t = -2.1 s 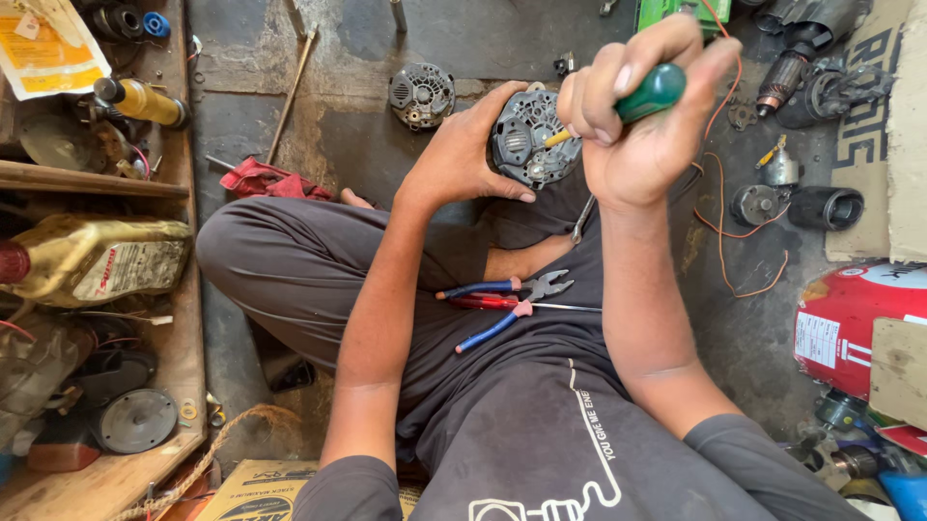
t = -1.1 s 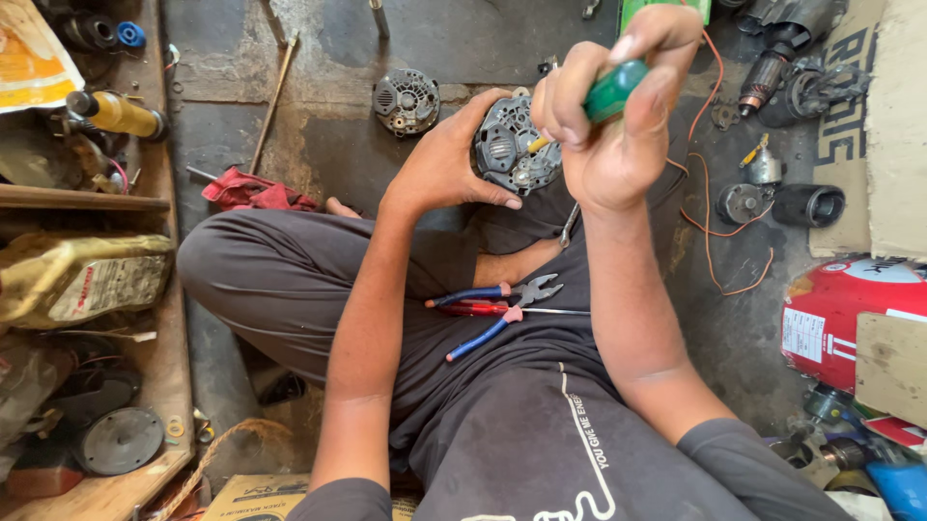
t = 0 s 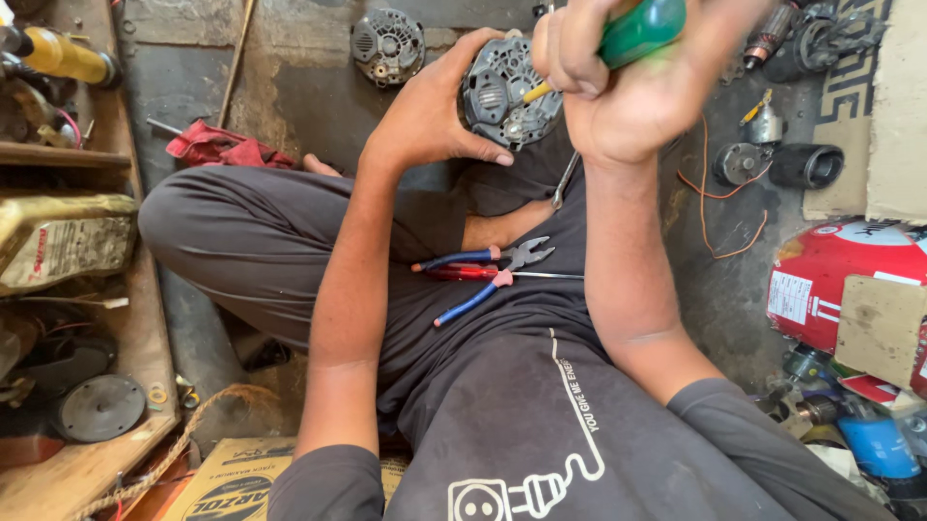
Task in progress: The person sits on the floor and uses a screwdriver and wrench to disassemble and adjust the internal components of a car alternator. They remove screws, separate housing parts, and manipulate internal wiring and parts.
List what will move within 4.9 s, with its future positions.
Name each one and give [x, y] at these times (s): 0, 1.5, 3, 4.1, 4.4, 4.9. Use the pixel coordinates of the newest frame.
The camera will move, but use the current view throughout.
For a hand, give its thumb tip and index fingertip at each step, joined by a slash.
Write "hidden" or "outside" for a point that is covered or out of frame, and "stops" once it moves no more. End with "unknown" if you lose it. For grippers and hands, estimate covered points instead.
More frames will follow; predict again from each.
green screwdriver handle: [642, 30] [632, 8] [632, 22] [656, 6] [646, 16] [641, 23]
right hand: [702, 10]/[603, 40] outside/[611, 8] [701, 18]/[617, 6] outside/[628, 15] [738, 2]/[623, 1] [734, 3]/[627, 3]

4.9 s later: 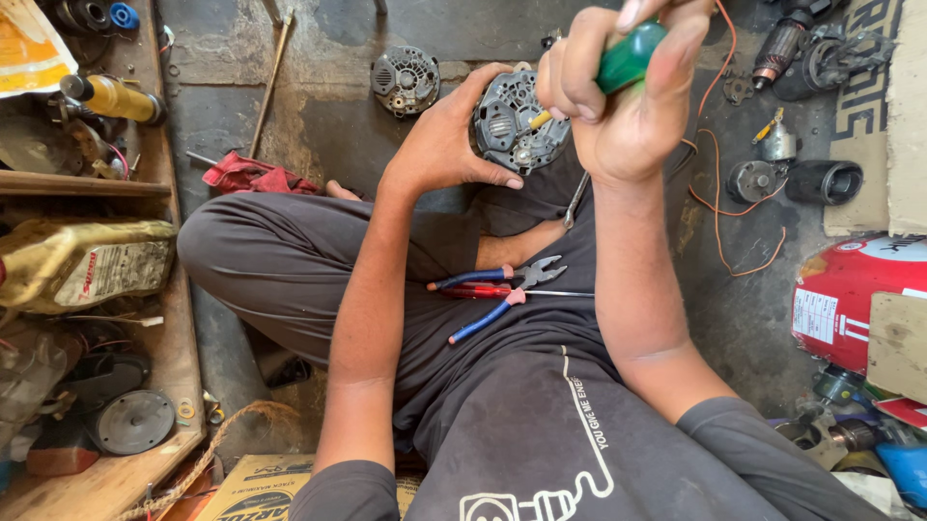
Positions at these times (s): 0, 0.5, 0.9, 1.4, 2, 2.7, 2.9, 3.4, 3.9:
green screwdriver handle: [632, 58] [639, 46] [658, 43] [620, 56] [664, 40] [643, 35] [659, 68] [679, 43] [685, 61]
screwdriver shaft with yellow sleeve: [542, 119] [545, 116] [551, 112] [539, 120] [554, 113] [564, 99] [564, 112] [579, 98] [588, 104]
right hand: [717, 37]/[618, 40] [709, 26]/[619, 40] [739, 34]/[634, 48] [687, 50]/[607, 57] [727, 31]/[615, 70] [532, 114]/[537, 102] [523, 119]/[530, 117] [529, 109]/[546, 104] [560, 109]/[565, 90]

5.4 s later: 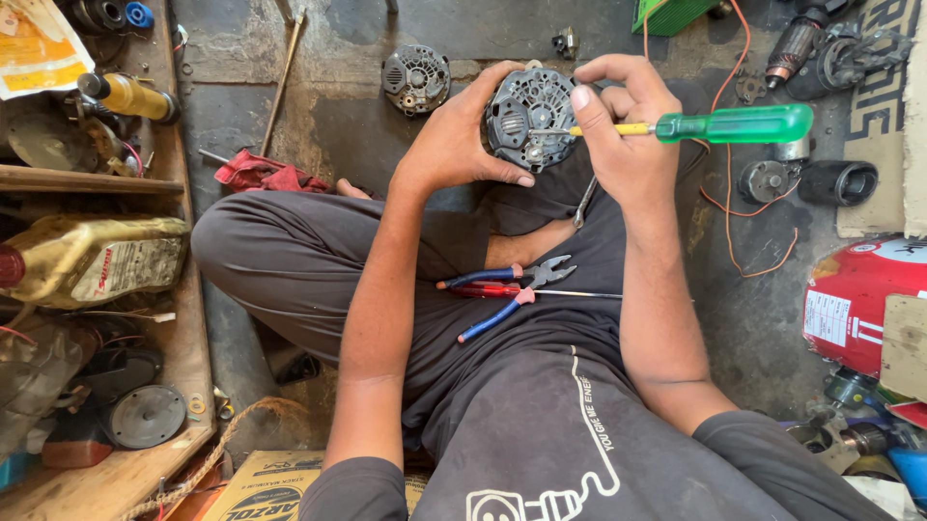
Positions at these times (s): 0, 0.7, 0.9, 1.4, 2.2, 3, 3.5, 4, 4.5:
green screwdriver handle: [737, 124] [702, 115] [684, 53] [707, 79] [714, 88] [713, 68] [704, 48] [706, 95] [567, 69]
screwdriver shaft with yellow sleeve: [620, 129] [604, 126] [587, 105] [606, 112] [608, 115] [606, 109] [606, 96] [592, 111] [625, 145]
left hand: [531, 185]/[522, 65] [529, 184]/[521, 64] [531, 185]/[523, 66] [531, 187]/[521, 66] [530, 187]/[519, 66] [530, 185]/[519, 65] [530, 186]/[518, 65] [529, 187]/[517, 66] [537, 157]/[518, 52]
right hand: [577, 90]/[587, 78] [557, 105]/[580, 57] [547, 118]/[563, 65] [559, 101]/[574, 66] [569, 94]/[584, 80] [563, 112]/[568, 96] [567, 98]/[578, 73] [578, 112]/[584, 80] [592, 127]/[616, 123]

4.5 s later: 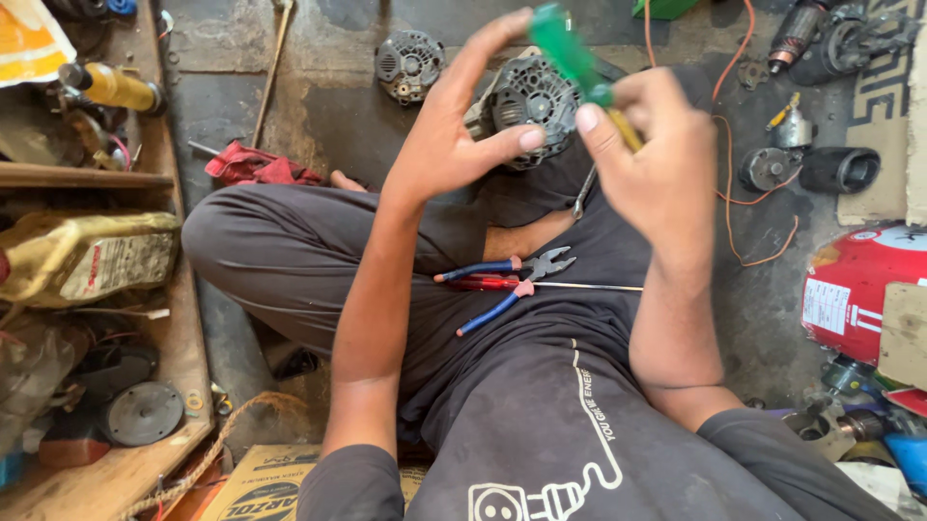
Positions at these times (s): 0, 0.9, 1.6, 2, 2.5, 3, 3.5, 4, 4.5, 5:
green screwdriver handle: [566, 52] [443, 75] [431, 100] [435, 100] [434, 99] [437, 98] [435, 96] [437, 96] [434, 90] [461, 108]
screwdriver shaft with yellow sleeve: [626, 132] [574, 187] [589, 145] [562, 135] [543, 131] [561, 123] [561, 122] [562, 124] [613, 101] [620, 142]
left hand: [535, 145]/[515, 34] [478, 81]/[473, 82] [471, 102]/[466, 101] [472, 101]/[468, 97] [472, 100]/[471, 96] [469, 100]/[467, 94] [467, 100]/[464, 103] [470, 100]/[462, 105] [470, 100]/[467, 100] [537, 175]/[478, 81]
right hand: [592, 114]/[617, 109] [569, 200]/[579, 155] [596, 155]/[593, 140] [600, 155]/[583, 141] [571, 141]/[579, 147] [589, 115]/[586, 122] [589, 122]/[590, 124] [597, 119]/[587, 117] [595, 122]/[584, 105] [595, 143]/[592, 134]

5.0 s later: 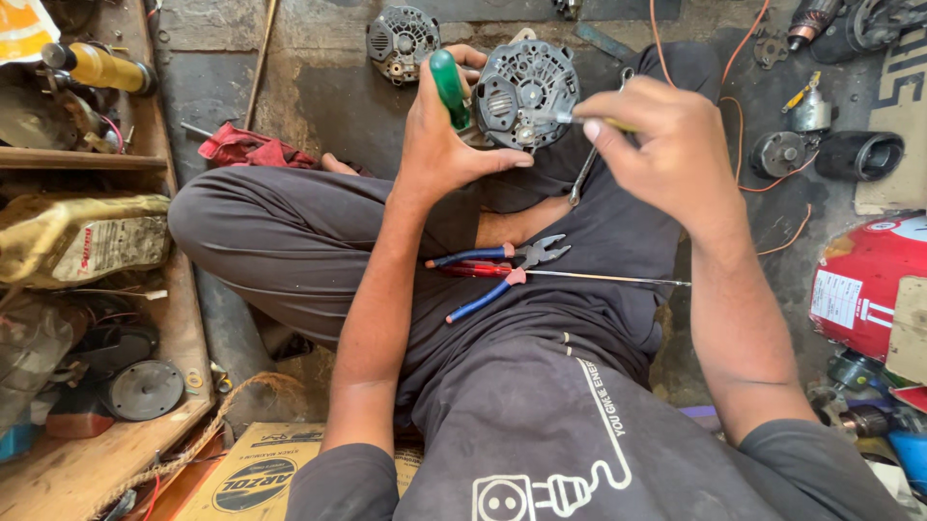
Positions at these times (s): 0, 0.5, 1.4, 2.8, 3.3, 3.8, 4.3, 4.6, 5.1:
car alternator: [526, 94] [524, 90] [525, 90] [535, 77] [536, 83] [519, 105] [507, 99] stops
green screwdriver handle: [449, 87] [455, 92] [462, 87] [476, 80] [475, 90] [418, 56] [398, 50] [427, 60] [444, 71]
screwdriver shaft with yellow sleeve: [616, 124] [563, 119] [542, 124] [600, 142] [572, 137] [588, 108] [585, 105] [553, 139] [557, 137]
left hand: [530, 159]/[467, 57] [532, 165]/[464, 53] [534, 162]/[474, 48] [545, 136]/[481, 31] [550, 141]/[482, 38] [504, 67]/[435, 57] [391, 42]/[422, 57] [411, 57]/[415, 34] [439, 71]/[435, 32]
right hand: [589, 125]/[586, 115] [589, 131]/[584, 120] [572, 153]/[578, 147] [596, 153]/[598, 136] [585, 93]/[562, 98] [565, 101]/[566, 98] [585, 123]/[584, 110] [587, 156]/[603, 146] [592, 153]/[610, 140]

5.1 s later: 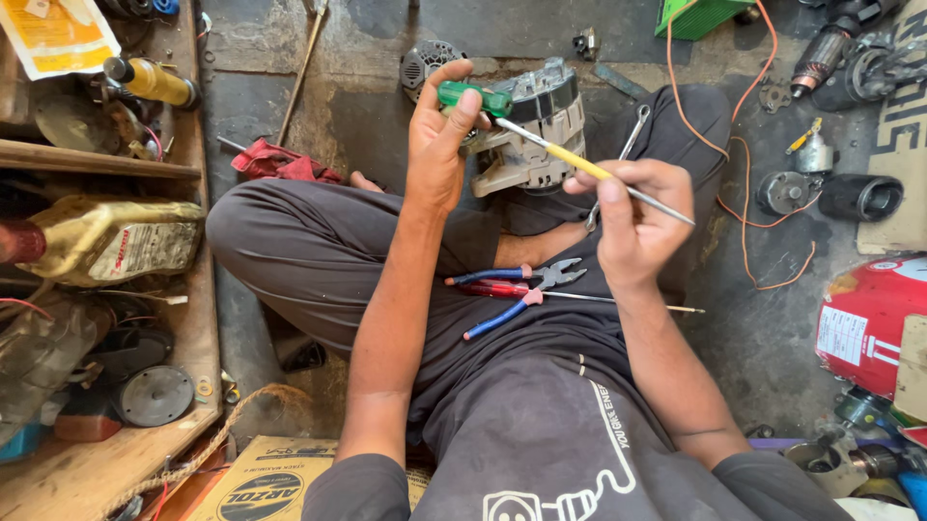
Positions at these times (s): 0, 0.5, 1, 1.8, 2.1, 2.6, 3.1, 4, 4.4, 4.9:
green screwdriver handle: [475, 100] [485, 120] [488, 140] [593, 290] [593, 279] [593, 255] [577, 246] [571, 241] [576, 242] [561, 240]
screwdriver shaft with yellow sleeve: [579, 162] [582, 152] [574, 162] [623, 199] [608, 196] [573, 203] [563, 195] [560, 197] [563, 197] [553, 197]
left hand: [472, 99]/[469, 64] [498, 130]/[484, 103] [505, 145]/[501, 136] [531, 125]/[505, 125] [530, 125]/[507, 127] [531, 124]/[505, 126] [530, 126]/[532, 67] [535, 118]/[538, 71] [536, 117]/[538, 73] [535, 117]/[532, 79]
right hand: [612, 178]/[628, 168] [622, 161]/[637, 163] [594, 169]/[611, 158] [582, 234]/[594, 195] [584, 264]/[596, 196] [572, 242]/[587, 200] [561, 231]/[574, 198] [555, 231]/[570, 195] [560, 232]/[577, 197] [543, 230]/[543, 208]

